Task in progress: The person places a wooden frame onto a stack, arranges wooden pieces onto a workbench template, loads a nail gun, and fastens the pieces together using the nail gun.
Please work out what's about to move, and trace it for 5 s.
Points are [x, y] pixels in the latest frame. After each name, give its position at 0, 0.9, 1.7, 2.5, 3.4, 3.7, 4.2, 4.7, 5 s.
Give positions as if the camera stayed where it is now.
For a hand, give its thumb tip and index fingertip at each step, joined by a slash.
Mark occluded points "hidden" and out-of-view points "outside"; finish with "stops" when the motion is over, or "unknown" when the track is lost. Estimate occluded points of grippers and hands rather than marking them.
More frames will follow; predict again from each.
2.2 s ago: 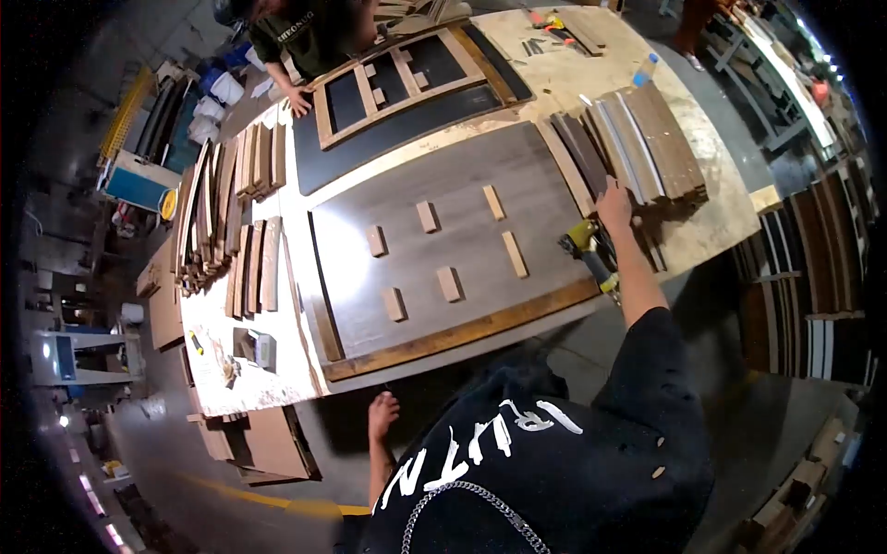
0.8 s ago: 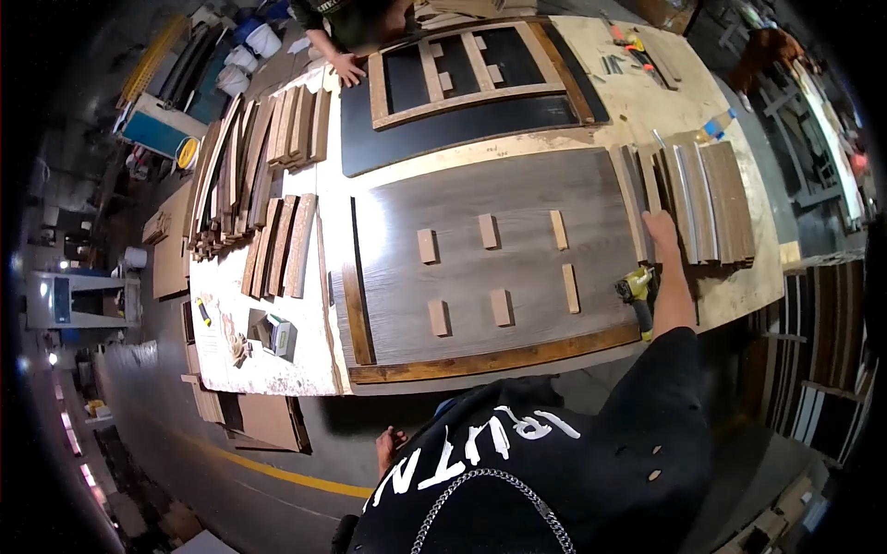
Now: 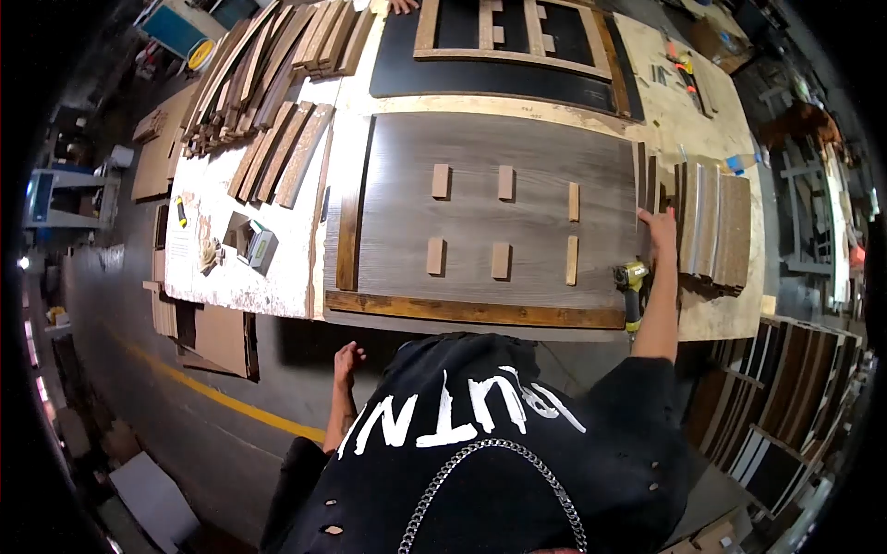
short particleboard strip: [653, 187] [445, 225] [463, 203] [452, 210] stops
short particleboard strip: [667, 191] [544, 226] [518, 217] stops
wide particleboard strip: [284, 152] [284, 152] [284, 152] [284, 152] [284, 152] [284, 152] [284, 152] [286, 150] [310, 195]
small wooden block: hidden hidden hidden hidden hidden [283, 177] [289, 177] [288, 195] [288, 206]
left hand: [353, 341]/[359, 344] [383, 271]/[376, 271] [469, 244]/[447, 218] [459, 234]/[433, 207] [297, 181]/[269, 171] [314, 196]/[293, 185] [285, 191]/[285, 186] [280, 175]/[271, 167] [304, 167]/[289, 160]
right hand: [636, 212]/[644, 223] [533, 241]/[549, 236] [509, 235]/[528, 227] [509, 228]/[529, 218] [463, 287]/[482, 284] [442, 292]/[460, 292] [417, 313]/[429, 314] [391, 311]/[405, 309] [391, 314]/[399, 312]

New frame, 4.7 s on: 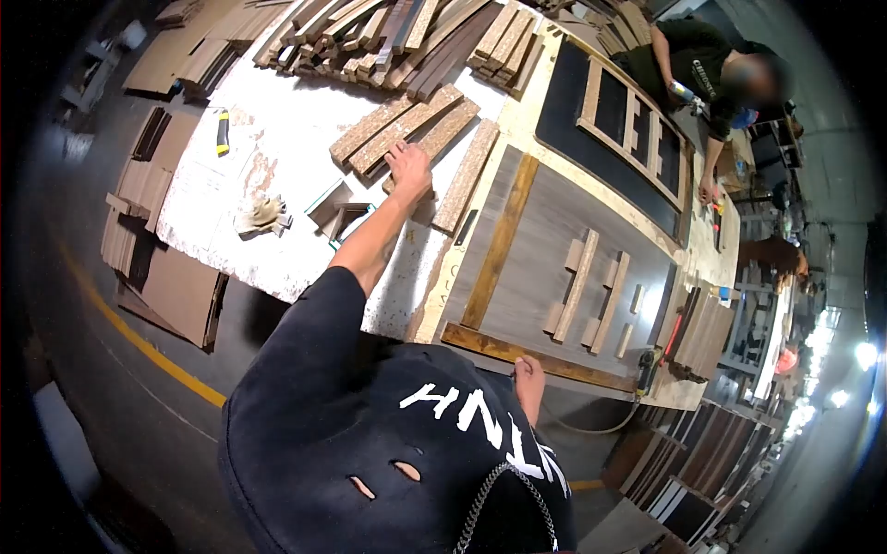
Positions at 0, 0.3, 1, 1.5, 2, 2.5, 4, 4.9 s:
wide particleboard strip: [434, 141] [453, 210] [531, 259] [522, 268] [514, 264] [512, 257] stops
white-edged particleboard strip: [466, 176] [466, 176] [466, 176] [487, 175] [497, 229] [564, 298] [648, 325] [652, 326]
left hand: [419, 167]/[410, 151] [471, 183]/[452, 162] [525, 268]/[513, 249] [471, 216]/[457, 201] [474, 271]/[467, 252] [520, 333]/[525, 312] [489, 373]/[481, 363] [485, 379]/[475, 372]
right hand: [518, 360]/[522, 358] [517, 362]/[517, 360] [534, 285]/[546, 264] [505, 292]/[535, 275] [501, 292]/[529, 271] [558, 303]/[538, 297] [638, 330]/[647, 324] [630, 344]/[648, 337]

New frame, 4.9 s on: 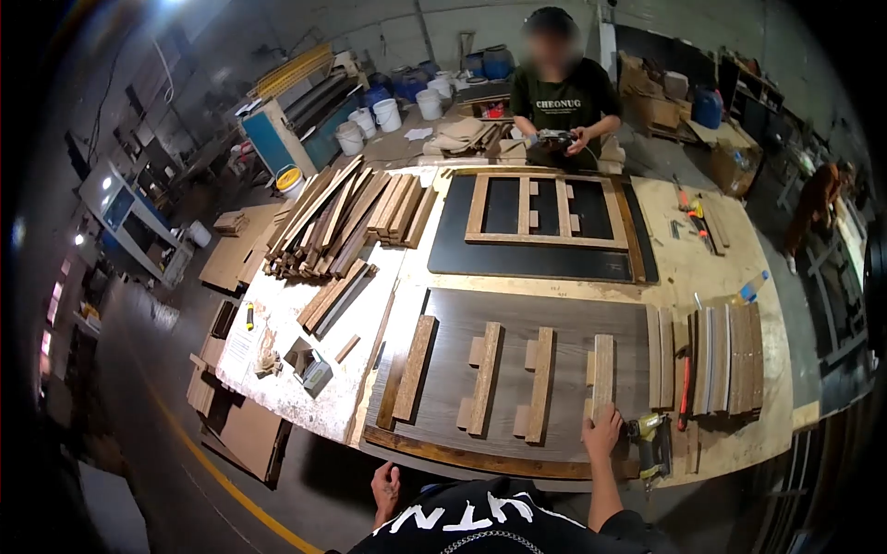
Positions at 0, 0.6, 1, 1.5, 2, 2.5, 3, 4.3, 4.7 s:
left hand: [395, 469]/[390, 464] [385, 473]/[381, 470] [389, 468]/[385, 467] [386, 468]/[383, 466] [379, 466]/[379, 463] [376, 465]/[379, 462] [370, 454]/[375, 453] [338, 373]/[345, 372] [346, 334]/[341, 324]
right hand: [589, 420]/[615, 403] [585, 422]/[613, 405] [585, 421]/[613, 405] [585, 423]/[612, 405] [584, 419]/[612, 402] [584, 422]/[612, 404] [584, 422]/[614, 404] [486, 436]/[509, 430] [486, 438]/[511, 432]

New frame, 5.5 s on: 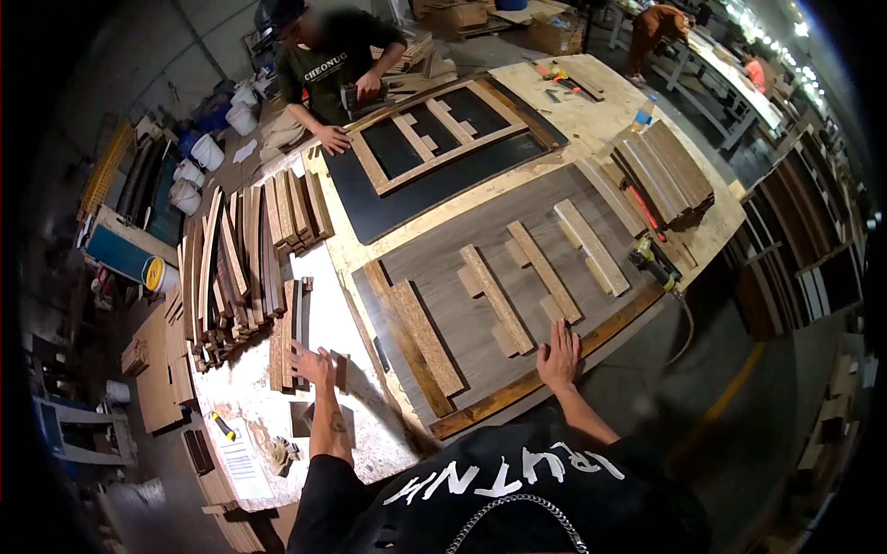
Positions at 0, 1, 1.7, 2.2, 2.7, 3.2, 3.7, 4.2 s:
pair of short particleboard strips: [295, 332] [301, 329] [302, 333] [315, 332] [328, 333] [447, 351] [331, 334] [313, 349]
left hand: [318, 347]/[290, 341] [311, 355]/[292, 352] [309, 355]/[300, 361] [311, 354]/[301, 357] [339, 348]/[341, 350] [440, 396]/[426, 381] [344, 375]/[323, 367] [276, 328]/[269, 332]
right hand: [545, 345]/[558, 323] [541, 347]/[550, 323] [544, 340]/[555, 320] [523, 344]/[532, 321] [447, 359]/[450, 334] [429, 361]/[434, 357] [422, 382]/[428, 356] [497, 378]/[506, 365]

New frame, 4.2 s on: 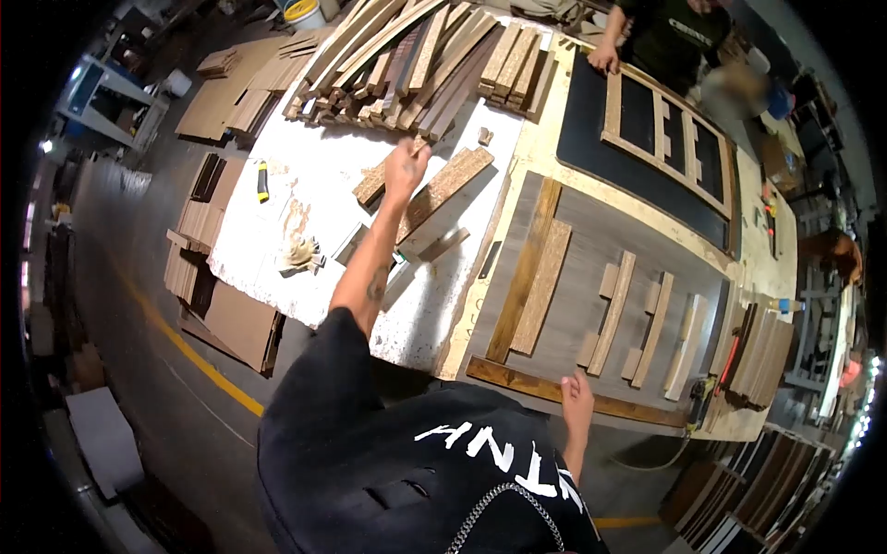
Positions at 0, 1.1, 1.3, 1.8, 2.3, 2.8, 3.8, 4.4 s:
long particleboard rail: hidden [397, 90] [394, 87] [519, 260] [721, 357] [644, 387] [598, 385] [597, 383]
long particleboard rail: hidden [409, 90] [400, 84] [499, 259] [634, 376] [506, 393] [510, 415] [528, 405]
left hand: [431, 152]/[414, 146] [389, 147]/[397, 156] [403, 140]/[414, 144] [491, 390]/[479, 357] [607, 427]/[598, 402] [538, 454]/[532, 437] [545, 459]/[540, 442] [558, 458]/[551, 438]
right hand: [565, 379]/[574, 372] [570, 382]/[574, 376] [564, 365]/[570, 356] [543, 318]/[543, 287] [716, 365]/[723, 344] [671, 412]/[675, 390] [619, 398]/[621, 380] [620, 394]/[616, 384]

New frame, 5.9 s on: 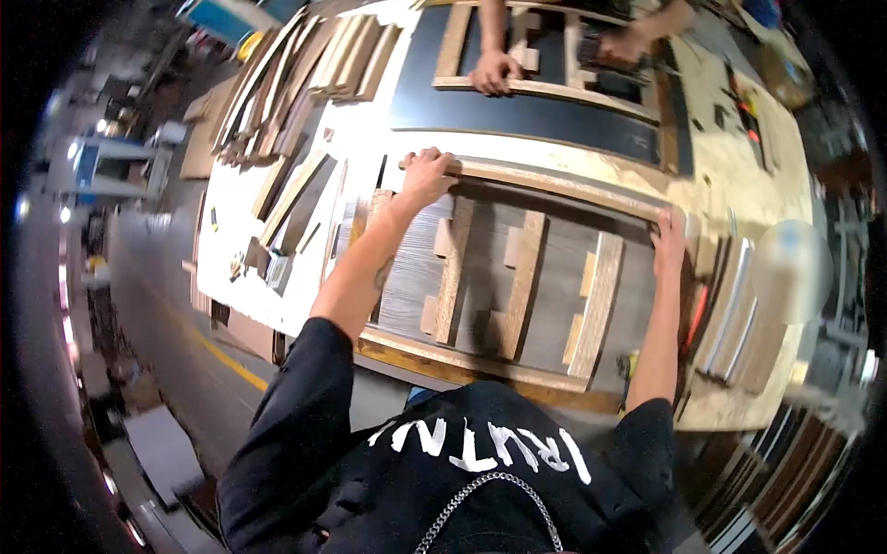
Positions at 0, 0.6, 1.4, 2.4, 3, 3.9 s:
long particleboard rail: [547, 181] [503, 203] [519, 208] [533, 207] [537, 208] [526, 211]
left hand: [460, 183]/[452, 164] [437, 198]/[429, 183] [428, 207]/[425, 183] [599, 230]/[604, 218] stops
right hand: [664, 214]/[664, 206] [613, 230]/[624, 217] [624, 245]/[627, 224] [605, 251]/[629, 244] stops

